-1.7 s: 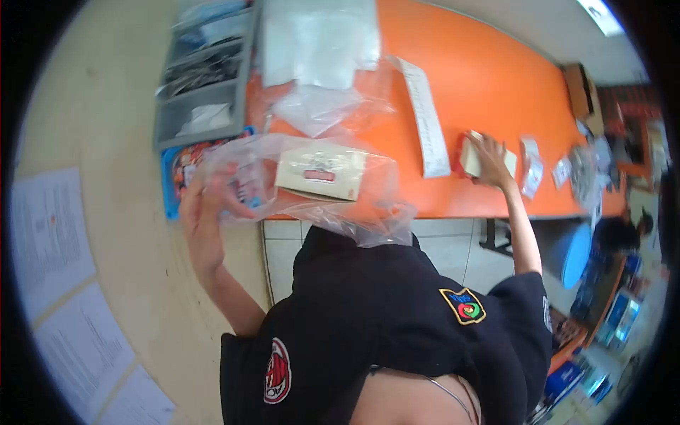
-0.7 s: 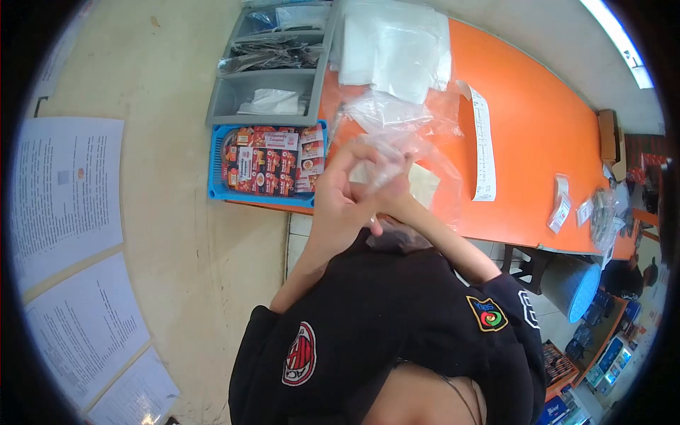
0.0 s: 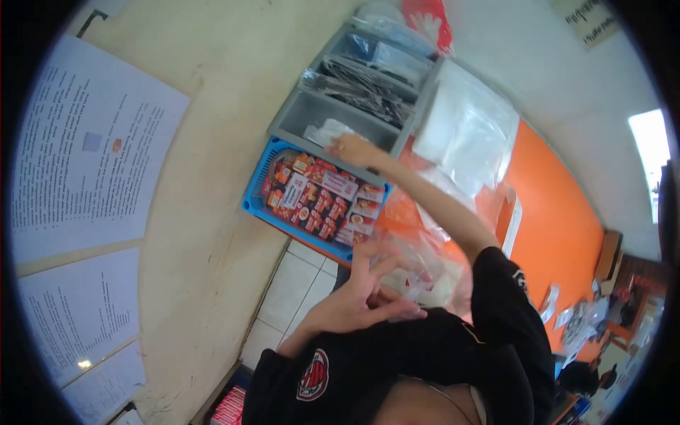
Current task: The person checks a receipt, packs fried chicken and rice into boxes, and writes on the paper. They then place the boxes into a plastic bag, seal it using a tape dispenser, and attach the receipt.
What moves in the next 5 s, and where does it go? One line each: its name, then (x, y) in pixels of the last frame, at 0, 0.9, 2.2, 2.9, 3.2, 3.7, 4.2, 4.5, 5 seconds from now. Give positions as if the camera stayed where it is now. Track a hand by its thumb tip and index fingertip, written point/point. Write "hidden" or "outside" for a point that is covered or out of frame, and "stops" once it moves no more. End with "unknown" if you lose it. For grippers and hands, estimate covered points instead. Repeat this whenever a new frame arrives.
clear plastic bag: (414, 271) (385, 261) (438, 310) (446, 301) (447, 300) (426, 324) (420, 334) (433, 327) (427, 290)
long white receipt: (512, 218) (512, 218) (512, 218) (512, 218) (498, 244) (393, 320) (388, 307) (411, 274) (434, 266)
white napkin: (331, 132) (384, 113) hidden hidden hidden hidden hidden hidden hidden
left hand: (406, 305)/(398, 251) (391, 291)/(382, 239) (420, 313)/(407, 273) (400, 299)/(367, 255) (398, 302)/(368, 261) (385, 328)/(374, 278) (383, 331)/(381, 296) (403, 322)/(398, 280) (402, 288)/(427, 256)
right hand: (330, 154)/(335, 149) (381, 90)/(375, 91) (376, 303)/(370, 292) (504, 266)/(514, 249) (506, 230)/(511, 223) (401, 330)/(396, 321) (392, 312)/(399, 307) (411, 295)/(423, 286) (418, 312)/(422, 289)

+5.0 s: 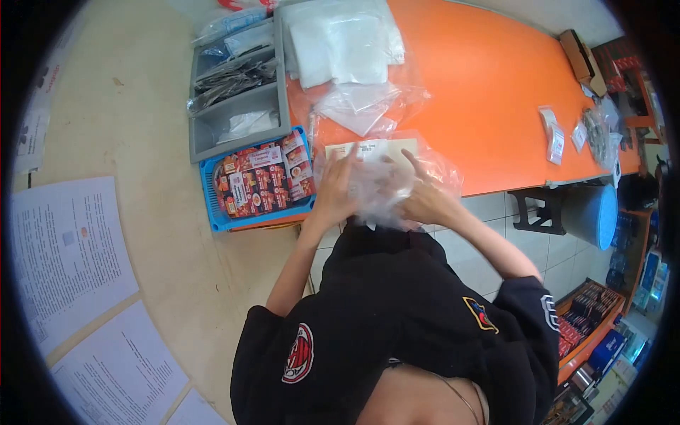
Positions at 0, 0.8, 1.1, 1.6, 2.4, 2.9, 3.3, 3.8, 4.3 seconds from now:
clear plastic bag: (382, 183) (397, 199) (396, 241) (421, 175) (395, 151) (389, 188) (397, 159) (390, 137) (386, 151)
cream and red chicken box: (372, 165) (392, 172) (411, 193) (423, 174) (396, 151) (390, 187) (398, 161) (393, 150) (393, 141)
long white receipt: (372, 157) (388, 170) (409, 167) (442, 164) hidden hidden hidden (407, 135) (394, 134)
left hand: (361, 198)/(353, 152) (390, 209)/(380, 172) (406, 236)/(437, 202) (421, 200)/(443, 173) (398, 162)/(409, 145) (391, 160)/(397, 139) (383, 162)/(387, 145) (374, 149)/(375, 137) (385, 155)/(380, 142)
right hand: (391, 209)/(376, 184) (403, 209)/(384, 191) (401, 246)/(361, 224) (439, 129)/(416, 132) (474, 179)/(474, 178) (223, 131)/(225, 130) (204, 100)/(199, 87) (398, 169)/(402, 161) (398, 164)/(399, 155)

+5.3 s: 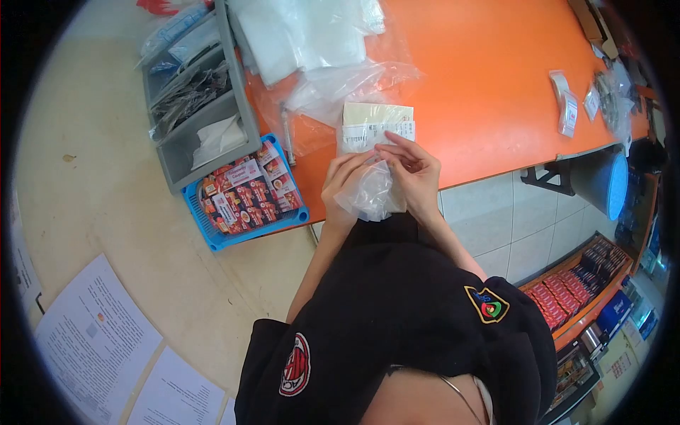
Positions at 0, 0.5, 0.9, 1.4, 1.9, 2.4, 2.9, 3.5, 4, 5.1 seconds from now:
clear plastic bag: (372, 170) (365, 164) (496, 91) outside hidden hidden hidden hidden hidden hidden
cream and red chicken box: (377, 154) (376, 156) (490, 88) outside hidden hidden hidden hidden hidden hidden
black pen: hidden hidden hidden hidden hidden (441, 419) (430, 419) outside outside outside
pink-edged receipt: hidden hidden hidden hidden hidden hidden hidden outside outside (425, 419)
left hand: (373, 179)/(373, 161) (368, 188)/(361, 168) (508, 100)/(520, 94) (481, 170)/(489, 166) (473, 348)/(466, 349) (483, 378)/(481, 377) (460, 410)/(458, 409) outside (433, 418)/(435, 419) (423, 408)/(424, 412)
right hand: (387, 154)/(389, 132) (405, 166)/(405, 154) (492, 115)/(484, 107) outside (384, 330)/(377, 327) (439, 403)/(437, 405) (428, 412)/(424, 414) (437, 424)/(436, 424) (428, 420)/(429, 420) (419, 414)/(420, 412)

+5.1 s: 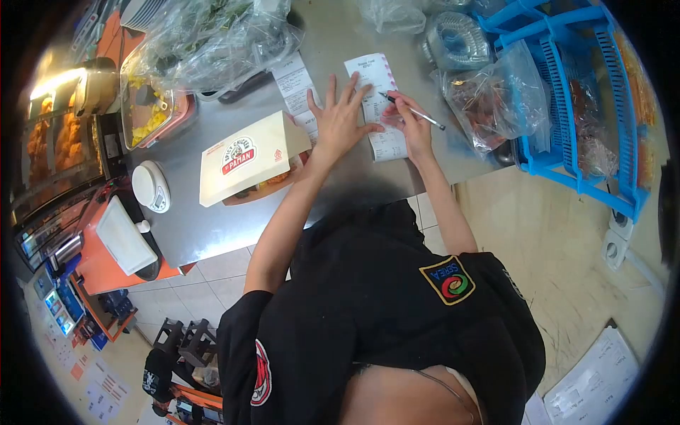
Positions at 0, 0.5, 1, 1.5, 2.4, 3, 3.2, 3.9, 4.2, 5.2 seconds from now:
black pen: (414, 112) (409, 116) (415, 124) (413, 142) (321, 134) stops
pink-edged receipt: (378, 106) (379, 106) (377, 107) (372, 112) (308, 175) (308, 175) (308, 175) (308, 175) (308, 175) (373, 183)
white receipt: (297, 93) (297, 93) (297, 93) (297, 93) (297, 93) (297, 93) (306, 96) (261, 196) (280, 240) (256, 105)
cream and red chicken box: (255, 159) (255, 159) (255, 159) (255, 159) (252, 159) (267, 172) (264, 171) (263, 166) stops
left hand: (381, 131)/(366, 84) (376, 158)/(373, 97) (375, 157)/(373, 97) (381, 155)/(370, 110) (210, 189)/(205, 177) (249, 214)/(241, 194) (240, 215)/(234, 197) (256, 222)/(255, 204) (275, 268)/(279, 249) (366, 168)/(361, 157)
right hand: (398, 103)/(390, 100) (386, 111)/(387, 107) (392, 123)/(394, 121) (392, 140)/(394, 133) (296, 149)/(270, 129) (297, 196)/(278, 173) (298, 101)/(310, 78) (262, 220)/(248, 213) (288, 255)/(278, 244) (423, 217)/(412, 208)

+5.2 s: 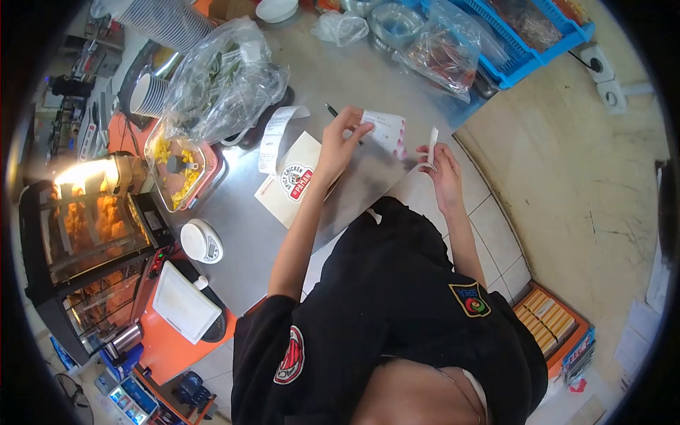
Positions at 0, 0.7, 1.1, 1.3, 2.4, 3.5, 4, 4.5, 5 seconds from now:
pink-edged receipt: (382, 132) (288, 186) (218, 233) (231, 240) (323, 187) (295, 196) (386, 393) (532, 386) (529, 409)
cream and red chicken box: (294, 183) (294, 183) (294, 183) (294, 183) (294, 183) (294, 183) (295, 184) (436, 393) (496, 419)
small white paper slip: (432, 147) (377, 140) (371, 101) (371, 102) (372, 109) (372, 109) hidden hidden hidden
small white paper slip: hidden hidden hidden hidden hidden hidden (380, 373) (531, 383) (527, 407)
left hand: (375, 131)/(368, 128) (275, 190)/(233, 173) (219, 235)/(212, 227) (231, 240)/(223, 232) (324, 185)/(319, 183) (278, 202)/(293, 201) (389, 384)/(386, 380) (539, 381)/(535, 383) (531, 406)/(532, 407)
right hand: (438, 148)/(427, 148) (388, 140)/(384, 143) (381, 106)/(385, 104) (347, 125)/(348, 119) (343, 177)/(333, 169) (325, 197)/(317, 192) (302, 180)/(259, 197) (442, 384)/(433, 406) (493, 417)/(505, 419)

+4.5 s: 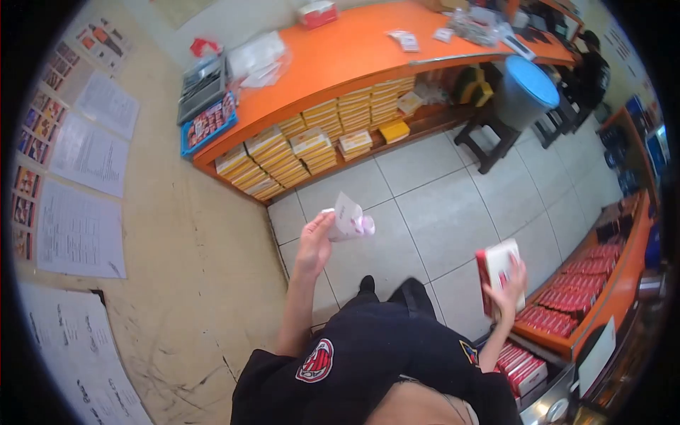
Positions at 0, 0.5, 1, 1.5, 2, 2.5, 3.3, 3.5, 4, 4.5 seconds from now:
pink-edged receipt: (354, 225) (308, 70) (326, 43) (307, 60) stops
cream and red chicken box: (501, 278) (357, 55) (351, 46) stops
small white paper slip: (345, 210) (309, 68) (343, 32) (371, 52) (398, 74) (387, 74) stops
clear plastic bag: hidden hidden hidden hidden (262, 56) (261, 57) (263, 58) (284, 43) (273, 37) (301, 57)
left hand: (331, 217)/(338, 212) (304, 73)/(300, 68) (324, 46)/(325, 43) (285, 54)/(273, 45) (256, 55)/(255, 56) (253, 53)/(252, 54) (270, 56)/(269, 57) (266, 45)/(266, 45) (227, 44)/(224, 47) (257, 62)/(263, 62)
right hand: (489, 287)/(513, 255) (362, 62)/(341, 48) (345, 28)/(343, 27) (387, 55)/(394, 38) (394, 71)/(413, 76) (326, 45)/(334, 40) (267, 40)/(263, 44) (313, 15)/(312, 19) (319, 28)/(319, 27) (330, 51)/(335, 46)

